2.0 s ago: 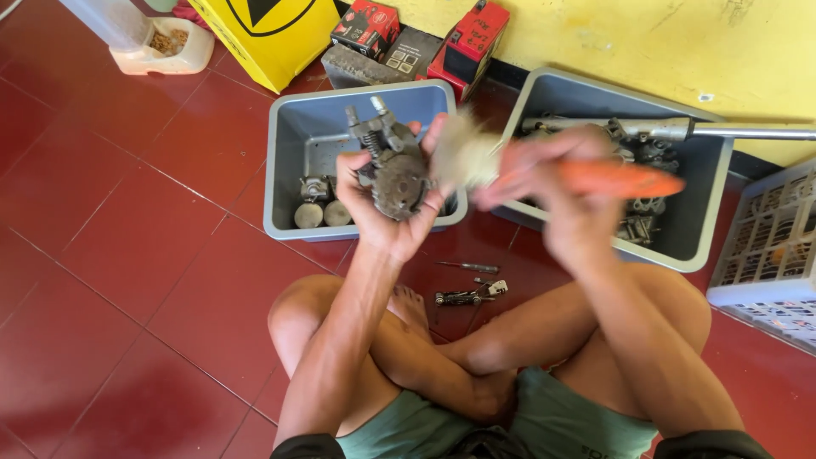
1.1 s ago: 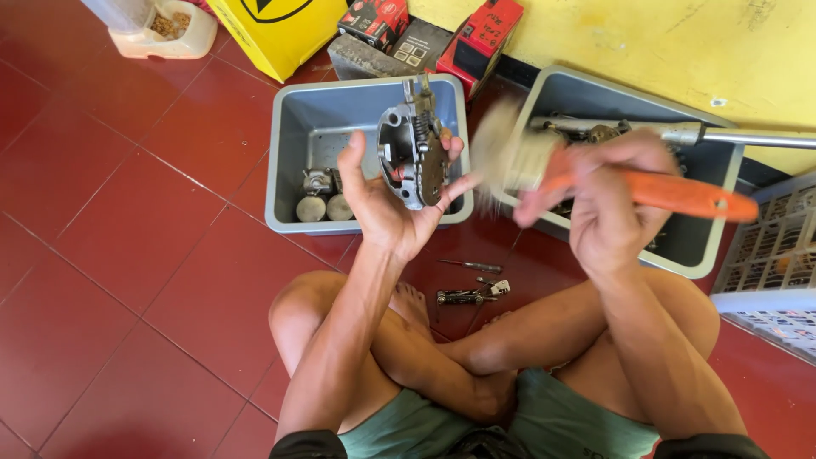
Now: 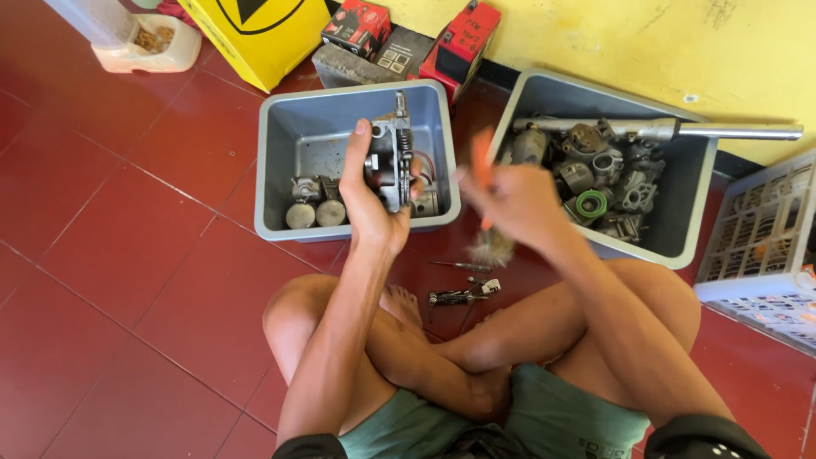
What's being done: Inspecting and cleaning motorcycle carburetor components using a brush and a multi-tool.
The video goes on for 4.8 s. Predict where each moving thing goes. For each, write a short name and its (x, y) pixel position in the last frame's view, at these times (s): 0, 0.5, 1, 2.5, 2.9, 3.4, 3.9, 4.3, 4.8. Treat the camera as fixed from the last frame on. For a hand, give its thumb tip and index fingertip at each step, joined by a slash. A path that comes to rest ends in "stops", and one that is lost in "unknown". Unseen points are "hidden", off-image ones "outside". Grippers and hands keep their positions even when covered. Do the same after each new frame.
grey metal carburetor part with spring: (390, 159) (409, 158) (416, 163) (412, 173) (385, 159) (371, 155) (372, 157) (365, 161) (461, 261)
orange-handled paintbrush: (486, 204) (453, 275) (473, 288) (473, 288) (506, 279) (508, 274) (511, 263) stops
folding multi-tool: (460, 296) (460, 296) (460, 296) (460, 296) (460, 296) (441, 312) (429, 299) (476, 222) (535, 122)
left hand: (351, 117)/(390, 131) (405, 128)/(406, 130) (452, 158)/(414, 128) (445, 168)/(406, 134) (404, 139)/(372, 118) (369, 133)/(354, 122) (353, 132)/(367, 133) (314, 132)/(375, 115) (469, 185)/(481, 105)
right hand: (458, 175)/(490, 212) (469, 287)/(456, 267) (502, 122)/(483, 149) (453, 209)/(453, 220) (468, 309)/(463, 291) (464, 285)/(467, 277) (470, 285)/(474, 277) (493, 197)/(487, 199) (509, 163)/(499, 130)

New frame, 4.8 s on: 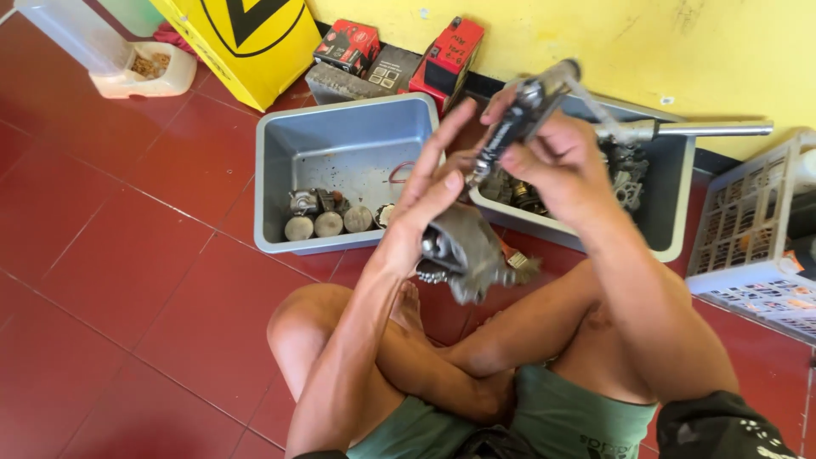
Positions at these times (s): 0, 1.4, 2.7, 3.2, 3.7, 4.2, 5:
grey metal carburetor part with spring: (459, 251) (468, 251) (483, 266) (484, 261) (475, 264) stops
folding multi-tool: (520, 121) (481, 126) (504, 138) (505, 140) (507, 137) (505, 143) (505, 147)
left hand: (464, 180)/(471, 109) (463, 194)/(475, 154) (482, 193)/(501, 183) (480, 194)/(498, 179) (472, 198)/(488, 186) (474, 201)/(494, 183) (479, 203)/(497, 197)
right hand: (499, 160)/(489, 131) (528, 89)/(485, 83) (535, 92)/(515, 95) (550, 89)/(518, 114) (539, 133)/(515, 111) (518, 167)/(529, 114) (515, 171)/(541, 135)

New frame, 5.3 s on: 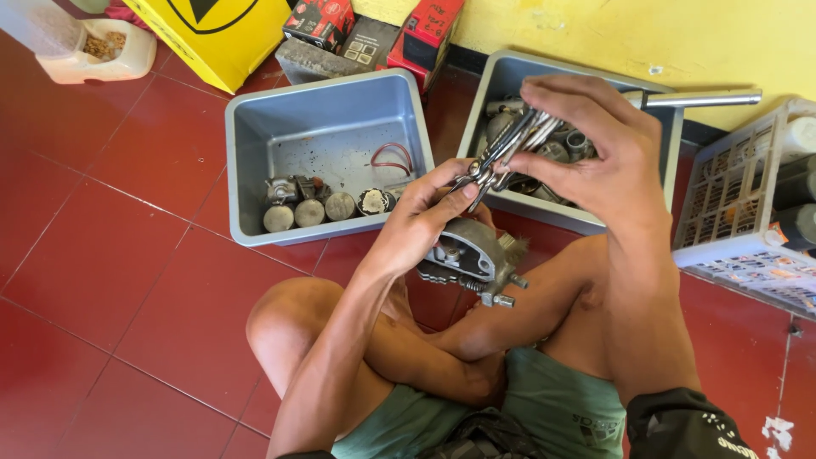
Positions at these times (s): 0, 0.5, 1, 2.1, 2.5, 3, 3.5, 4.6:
grey metal carburetor part with spring: (468, 258) (483, 265) (478, 251) (383, 147) (380, 154) (448, 188) (407, 138) (349, 127)
folding multi-tool: (513, 147) (536, 145) (521, 141) (487, 172) (511, 158) (532, 169) (497, 177) (498, 174)
left hand: (473, 191)/(494, 172) (492, 196)/(511, 176) (475, 175)/(497, 156) (360, 137)/(354, 113) (409, 147)/(358, 110) (432, 141)/(468, 162) (392, 127)/(427, 130) (403, 137)/(360, 115)
right hand: (503, 161)/(526, 94) (601, 66)/(567, 89) (570, 87)/(512, 118) (482, 180)/(476, 156) (506, 161)/(501, 137) (510, 151)/(503, 156) (469, 156)/(462, 173) (501, 164)/(479, 173)

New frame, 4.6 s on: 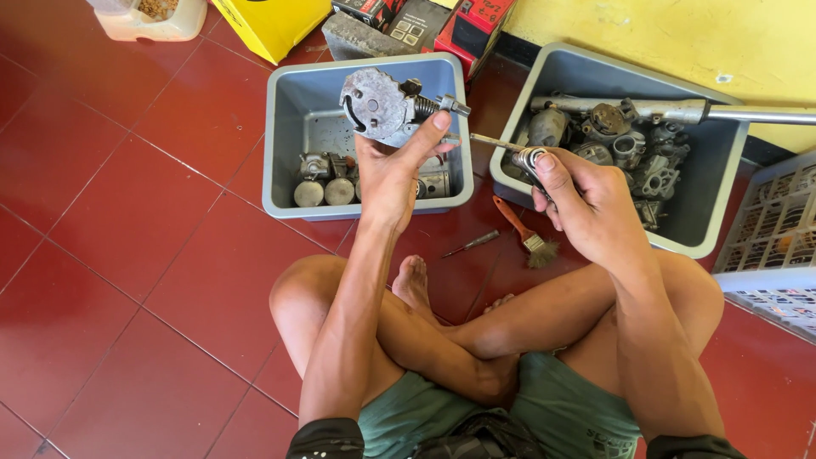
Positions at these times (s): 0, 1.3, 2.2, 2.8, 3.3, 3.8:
grey metal carburetor part with spring: (389, 108) (400, 110) (381, 118) (391, 121) (442, 158) (489, 200)
folding multi-tool: (541, 170) (536, 188) (520, 197) (522, 192) (575, 170) (588, 154)
left hand: (444, 123)/(400, 97) (449, 126)/(417, 110) (423, 117)/(424, 108) (445, 126)/(424, 107) (445, 126)/(461, 126) (518, 186)/(516, 168)
right hand: (546, 159)/(520, 166) (508, 206)/(499, 137) (514, 180)/(491, 140) (495, 201)/(493, 149) (626, 102)/(551, 84) (629, 104)/(602, 104)

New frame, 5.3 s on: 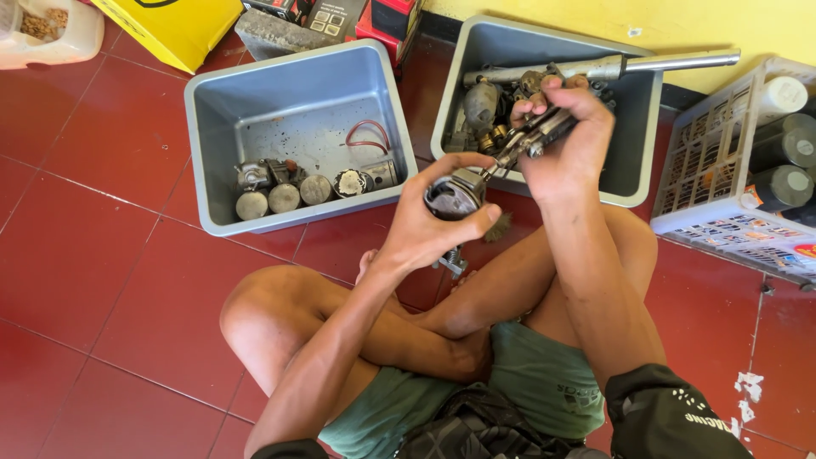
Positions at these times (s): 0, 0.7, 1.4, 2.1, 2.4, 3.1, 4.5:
grey metal carburetor part with spring: (455, 204) (418, 193) (420, 190) (381, 177) (358, 170) (357, 168) (324, 138)
folding multi-tool: (535, 134) (506, 91) (467, 105) (476, 134) (468, 136) (475, 147) (446, 189)
left hand: (492, 215)/(493, 168) (438, 168)/(442, 136) (466, 182)/(439, 131) (387, 150)/(393, 130) (341, 135)/(363, 128) (340, 132)/(360, 129) (351, 123)/(301, 113)
right hand: (557, 93)/(577, 84) (511, 85)/(525, 71) (479, 113)/(465, 122) (488, 112)/(464, 94) (465, 134)/(450, 113) (481, 146)/(465, 123) (440, 190)/(419, 161)

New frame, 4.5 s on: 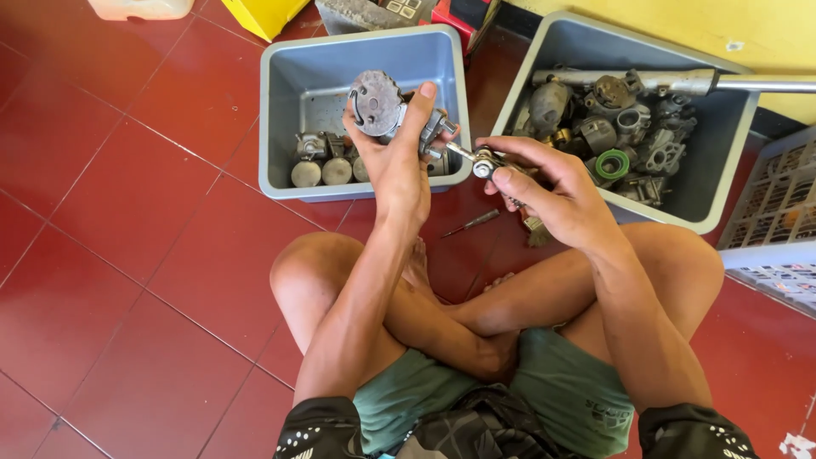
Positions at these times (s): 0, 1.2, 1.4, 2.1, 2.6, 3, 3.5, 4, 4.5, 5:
grey metal carburetor part with spring: (391, 112) (392, 113) (394, 112) (400, 119) (403, 114) (412, 113) (404, 118) (404, 110) (394, 110) (388, 111)
folding multi-tool: (505, 176) (518, 167) (523, 158) (514, 164) (519, 186) (520, 230) (510, 182) (528, 203) (516, 205) (518, 210)
left hand: (422, 99)/(371, 86) (434, 103)/(368, 85) (426, 100)/(368, 81) (447, 112)/(379, 92) (456, 113)/(377, 80) (456, 125)/(401, 71) (450, 119)/(377, 89) (447, 113)/(391, 81) (440, 113)/(380, 80) (442, 122)/(367, 81)
right hand: (500, 175)/(481, 145) (486, 174)/(509, 128) (493, 181)/(555, 92) (517, 154)/(502, 150) (501, 185)/(504, 160) (509, 184)/(503, 219) (490, 161)/(508, 154) (554, 177)/(495, 164) (532, 196)/(468, 170) (506, 228)/(491, 161)

